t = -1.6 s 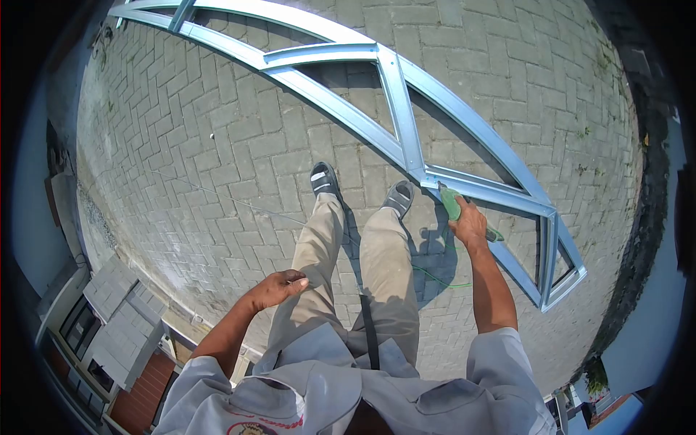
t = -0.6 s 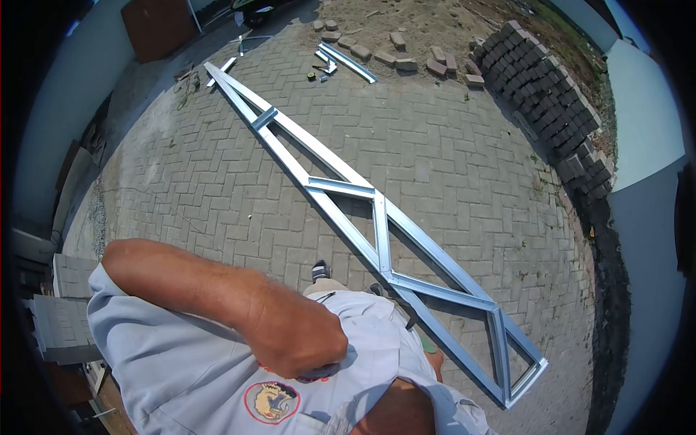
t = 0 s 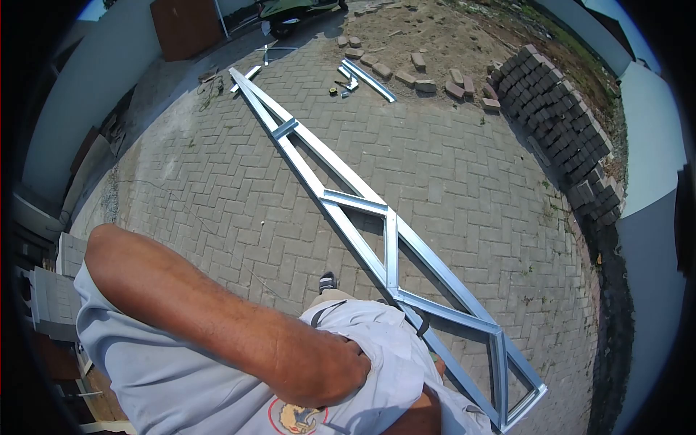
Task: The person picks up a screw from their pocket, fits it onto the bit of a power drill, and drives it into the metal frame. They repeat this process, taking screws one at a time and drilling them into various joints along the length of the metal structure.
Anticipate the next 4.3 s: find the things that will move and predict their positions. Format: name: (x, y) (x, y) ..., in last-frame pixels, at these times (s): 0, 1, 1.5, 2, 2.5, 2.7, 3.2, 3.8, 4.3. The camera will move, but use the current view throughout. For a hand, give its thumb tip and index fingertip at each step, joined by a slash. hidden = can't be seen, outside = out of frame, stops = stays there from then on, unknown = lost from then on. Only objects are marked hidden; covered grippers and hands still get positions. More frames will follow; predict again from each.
green power drill: hidden (433, 357) (437, 359) (434, 342) (432, 349) (431, 350) (429, 353) stops
left hand: (322, 369)/(316, 364) (352, 350)/(348, 348) (341, 352)/(340, 351) (333, 353)/(333, 347) (338, 346)/(339, 344) (337, 346)/(339, 343) (353, 340)/(356, 337) (350, 330)/(353, 324) (366, 320)/(378, 318)
right hand: (422, 356)/(427, 354) (425, 358)/(434, 354) (428, 367)/(437, 355) (429, 354)/(438, 343) (425, 359)/(435, 349) (423, 360)/(433, 351) stops

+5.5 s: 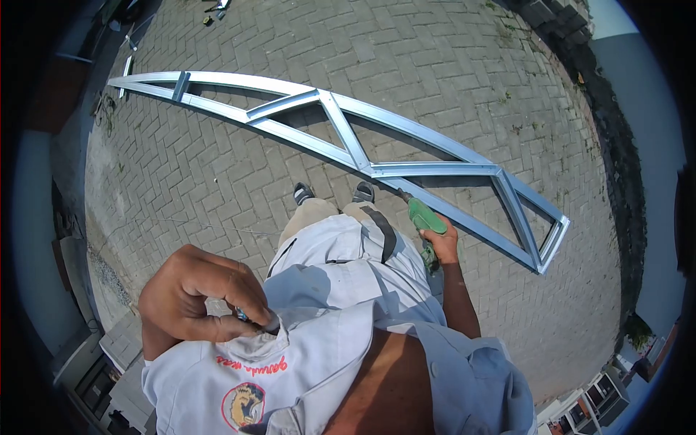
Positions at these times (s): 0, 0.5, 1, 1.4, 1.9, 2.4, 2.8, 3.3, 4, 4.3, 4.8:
green power drill: (425, 217) (421, 209) (404, 204) (391, 218) (375, 222) (346, 185) (351, 187) (351, 182) (363, 160) stops
handful of small screws: (244, 315) (271, 203) (288, 173) (286, 187) (272, 202) (232, 203) (201, 193) hidden hidden hidden hidden
small metal screw: hidden hidden (294, 163) (299, 174) (288, 189) (290, 137) (320, 141) (335, 160) hidden hidden hidden
left hand: (254, 333)/(260, 318) (267, 187)/(279, 188) (286, 161)/(299, 155) (288, 167)/(293, 173) (282, 179)/(288, 187) (236, 186)/(241, 193) (204, 182)/(210, 181) (219, 173)/(223, 177) (257, 202)/(258, 202) stops
right hand: (423, 231)/(433, 215) (427, 231)/(433, 206) (417, 241)/(425, 194) (408, 255)/(410, 203) (391, 258)/(392, 207) (347, 216)/(367, 178) (345, 207)/(364, 186) (345, 193)/(360, 182) (356, 164)/(367, 161) stops

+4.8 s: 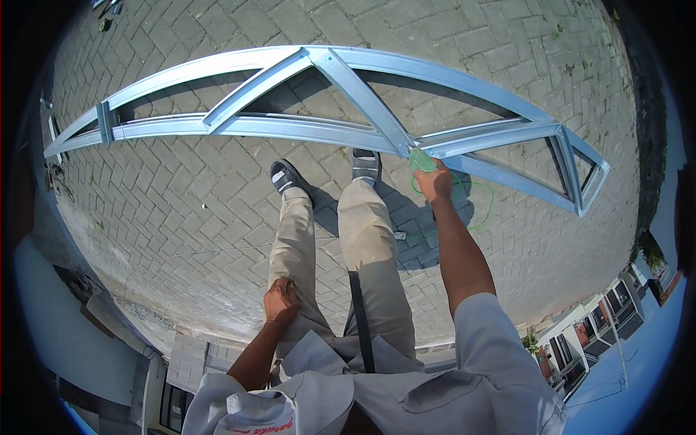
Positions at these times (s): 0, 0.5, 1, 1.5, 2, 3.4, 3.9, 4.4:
green power drill: (423, 162) (422, 163) (421, 163) (424, 161) (421, 165) (397, 300) (355, 333) (372, 319)
small metal screw: hidden hidden hidden (316, 252) (317, 257) (289, 240) (248, 258) (252, 253)
left hand: (289, 286)/(289, 283) (290, 285)/(290, 281) (308, 259)/(312, 258) (319, 255)/(320, 250) (318, 261)/(320, 254) (284, 233)/(289, 236) (244, 250)/(247, 256) (244, 235)/(247, 247)
right hand: (417, 171)/(427, 159) (418, 172)/(428, 161) (418, 175)/(426, 157) (421, 173)/(429, 157) (417, 175)/(424, 158) (414, 342)/(417, 283) (371, 378)/(376, 317) (394, 368)/(394, 301)

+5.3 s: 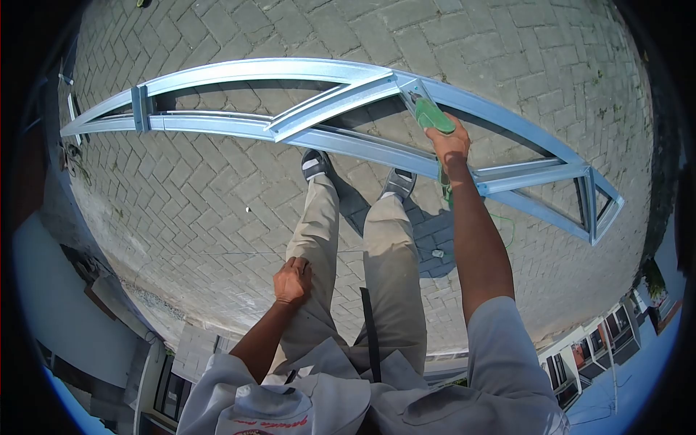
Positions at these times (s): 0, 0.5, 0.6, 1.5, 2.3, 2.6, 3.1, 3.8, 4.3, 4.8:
green power drill: (431, 115) (421, 110) (422, 110) (423, 99) (421, 94) (450, 106) (499, 317) (490, 324) (486, 328) (484, 326)
small metal screw: hidden hidden hidden hidden hidden hidden (421, 238) (448, 263) (444, 273) (438, 275)
left hand: (310, 267)/(305, 263) (307, 259)/(304, 256) (306, 257)/(303, 255) (306, 256)/(303, 254) (304, 259)/(302, 256) (312, 252)/(312, 251) (427, 233)/(426, 231) (452, 255)/(445, 262) (450, 263)/(438, 275) (442, 269)/(431, 277)
right hand: (427, 128)/(441, 113) (416, 125)/(430, 108) (417, 124)/(430, 107) (422, 110)/(432, 96) (425, 108)/(431, 92) (448, 116)/(455, 107) (501, 342)/(507, 312) (493, 353)/(498, 317) (488, 355)/(494, 321) (487, 354)/(492, 320)

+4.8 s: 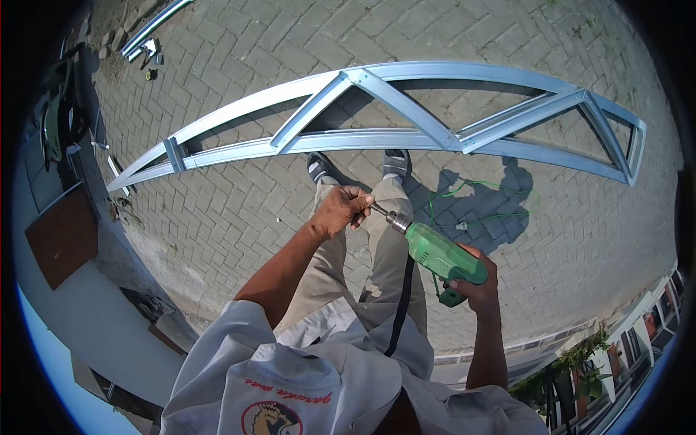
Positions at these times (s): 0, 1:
green power drill: (443, 253) (325, 103)
small metal screw: (373, 204) (304, 91)
left hand: (373, 198)/(368, 208) (266, 242)/(271, 236)
right hand: (453, 286)/(455, 247) (321, 115)/(333, 98)

